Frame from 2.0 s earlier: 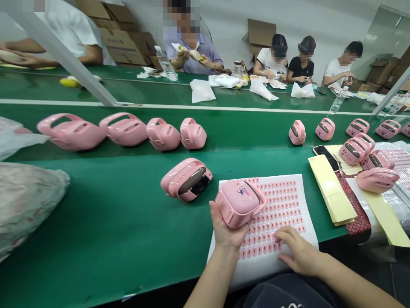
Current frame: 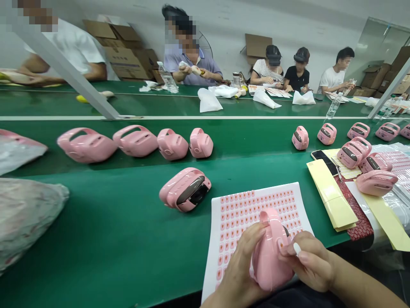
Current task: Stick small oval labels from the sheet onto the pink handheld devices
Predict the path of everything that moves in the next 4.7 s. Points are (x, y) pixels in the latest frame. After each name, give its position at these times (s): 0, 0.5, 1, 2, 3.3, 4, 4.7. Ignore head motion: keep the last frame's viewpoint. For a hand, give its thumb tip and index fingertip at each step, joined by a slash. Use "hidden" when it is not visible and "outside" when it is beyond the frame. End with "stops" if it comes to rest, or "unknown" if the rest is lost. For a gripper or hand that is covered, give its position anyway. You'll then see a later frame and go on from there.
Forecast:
pink handheld device with handle: (272, 252) (272, 253) (269, 252) (260, 244) (271, 252) (246, 230) (242, 229)
left hand: (273, 280)/(262, 234) (272, 283)/(263, 235) (275, 273)/(262, 232) (264, 264)/(255, 230) (276, 292)/(267, 247) (229, 256)/(224, 213) (215, 250)/(235, 221)
right hand: (288, 259)/(297, 266) (284, 268)/(289, 281) (283, 261)/(287, 254) (277, 270)/(276, 242) (299, 213)/(288, 198) (295, 211)/(309, 192) (272, 224)/(289, 218)

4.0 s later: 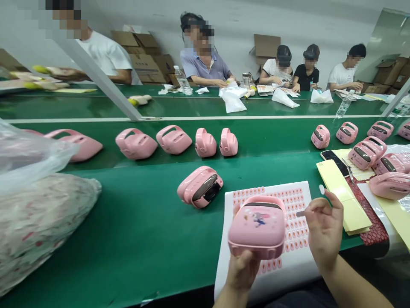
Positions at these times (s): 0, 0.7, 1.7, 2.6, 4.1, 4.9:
pink handheld device with handle: (258, 228) (264, 224) (269, 225) (269, 234) (279, 137) (292, 130)
pink handheld device with handle: (228, 143) (228, 143) (228, 143) (228, 143) (228, 143) (232, 172)
left hand: (242, 252)/(236, 210) (228, 245)/(247, 219) (228, 248)/(244, 224) (240, 238)/(264, 219) (266, 212)/(270, 211) unknown
right hand: (307, 212)/(322, 193) (285, 223)/(304, 220) (280, 224)/(289, 206) (271, 222)/(285, 184) (275, 130)/(283, 120) (259, 175)/(267, 166)

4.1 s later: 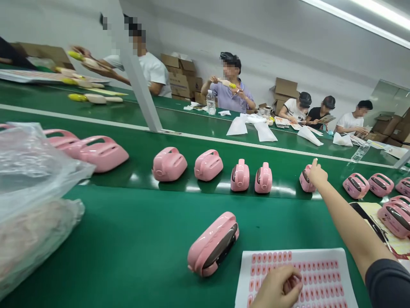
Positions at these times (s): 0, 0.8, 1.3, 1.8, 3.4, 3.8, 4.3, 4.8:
pink handheld device with handle: (308, 179) (401, 213) stops
pink handheld device with handle: (263, 179) (264, 254) (264, 262) (263, 269) (296, 281) (294, 277) outside outside
right hand: (304, 171)/(312, 161) (305, 238)/(304, 218) (349, 209)/(350, 208) (349, 214)/(349, 212) (318, 289)/(322, 296) (331, 277)/(323, 244) (331, 274)/(322, 246) (296, 247)/(288, 227)

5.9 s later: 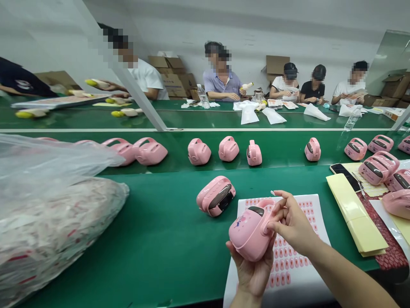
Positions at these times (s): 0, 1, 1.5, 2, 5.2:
pink handheld device with handle: (253, 232) (240, 236) (258, 238) (266, 238) (302, 145)
yellow backing paper strip: (356, 213) (356, 213) (356, 213) (356, 213) (353, 202)
left hand: (233, 241)/(262, 218) (217, 246)/(245, 224) (262, 260)/(250, 219) (263, 261)/(261, 220) (328, 248)/(333, 239)
right hand: (267, 228)/(272, 196) (274, 197)/(276, 173) (265, 209)/(268, 181) (270, 231)/(267, 196) (369, 246)/(353, 231)

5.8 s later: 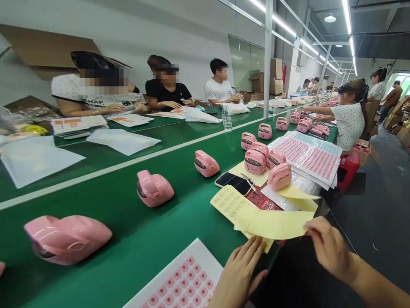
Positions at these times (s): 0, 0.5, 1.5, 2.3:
yellow backing paper strip: (275, 224) (308, 198) (300, 200) (305, 209)
pink handheld device with handle: (280, 176) (280, 175) (286, 183) (286, 183)
left hand: (261, 267)/(266, 245) (274, 180)/(271, 175) (269, 198)/(264, 186) unknown
right hand: (314, 232)/(304, 228) (339, 213)/(337, 211) (295, 210)/(294, 207) (144, 193)/(163, 170)

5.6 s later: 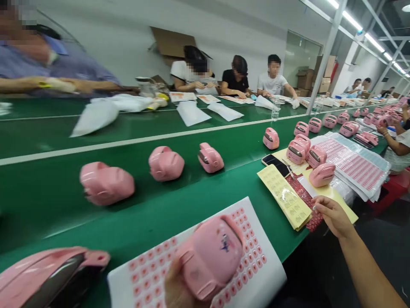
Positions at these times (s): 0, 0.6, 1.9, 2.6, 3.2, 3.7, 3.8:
pink handheld device with handle: (211, 255) (225, 244) (240, 150) stops
pink handheld device with handle: (210, 158) (210, 158) (195, 160) (157, 273) (173, 289) stops
left hand: (195, 242)/(201, 223) (175, 253)/(199, 229) unknown
right hand: (312, 206)/(312, 210) (253, 219)/(254, 203) (199, 150)/(204, 132) (181, 213)/(216, 172) (177, 280)/(194, 267) (174, 290)/(182, 283) (174, 289)/(183, 282)

